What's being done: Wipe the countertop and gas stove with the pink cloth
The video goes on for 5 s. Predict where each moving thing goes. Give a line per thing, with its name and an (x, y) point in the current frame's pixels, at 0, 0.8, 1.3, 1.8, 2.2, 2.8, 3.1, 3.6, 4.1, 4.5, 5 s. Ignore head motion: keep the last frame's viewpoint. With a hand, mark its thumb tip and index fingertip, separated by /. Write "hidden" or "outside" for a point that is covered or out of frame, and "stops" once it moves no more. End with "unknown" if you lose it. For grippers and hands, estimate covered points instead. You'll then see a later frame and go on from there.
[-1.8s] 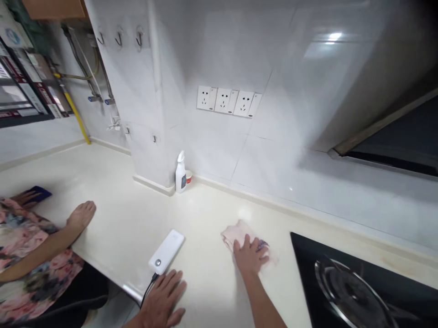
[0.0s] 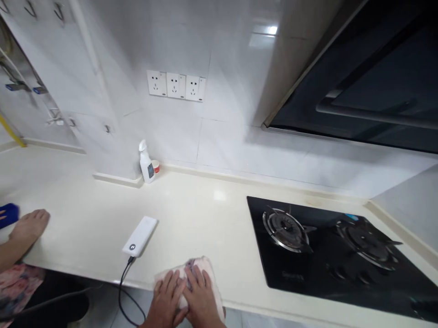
pink cloth: (193, 279) (235, 249) (185, 246) (215, 300) (228, 294) (237, 296) (281, 314) (349, 294) (319, 267) (373, 306) outside
white power bank: (140, 236) (140, 236) (140, 236) (140, 236) (145, 229) (198, 243) (222, 247) stops
left hand: (185, 306)/(185, 282) (182, 296)/(192, 282) (155, 288)/(160, 271) (138, 254)/(126, 238) (149, 239)/(139, 225) (200, 258)/(192, 237) (224, 261)/(214, 240) (268, 287)/(267, 267) (279, 277)/(275, 265) stops
right hand: (182, 307)/(177, 279) (235, 248)/(234, 238) (183, 251)/(183, 239) (226, 319)/(216, 304) (241, 317)/(234, 300) (253, 321)/(242, 303) outside/(285, 321) (364, 309)/(356, 291) (307, 262)/(307, 252) (374, 311)/(371, 303) (435, 294)/outside

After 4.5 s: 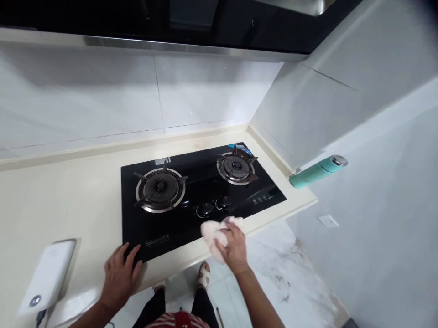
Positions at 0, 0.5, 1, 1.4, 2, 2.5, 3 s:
pink cloth: (220, 233) (268, 201) (233, 198) (212, 186) (209, 191) (209, 198) (204, 201)
left hand: (137, 261)/(138, 247) (137, 262)/(137, 249) (138, 263)/(138, 250) (137, 265)/(138, 251) (144, 271)/(142, 254) stops
right hand: (218, 238)/(220, 231) (263, 196)/(269, 195) (225, 189)/(230, 190) (207, 178)/(212, 177) (194, 190)/(193, 184) (199, 201)/(197, 199) (198, 212)/(194, 214)

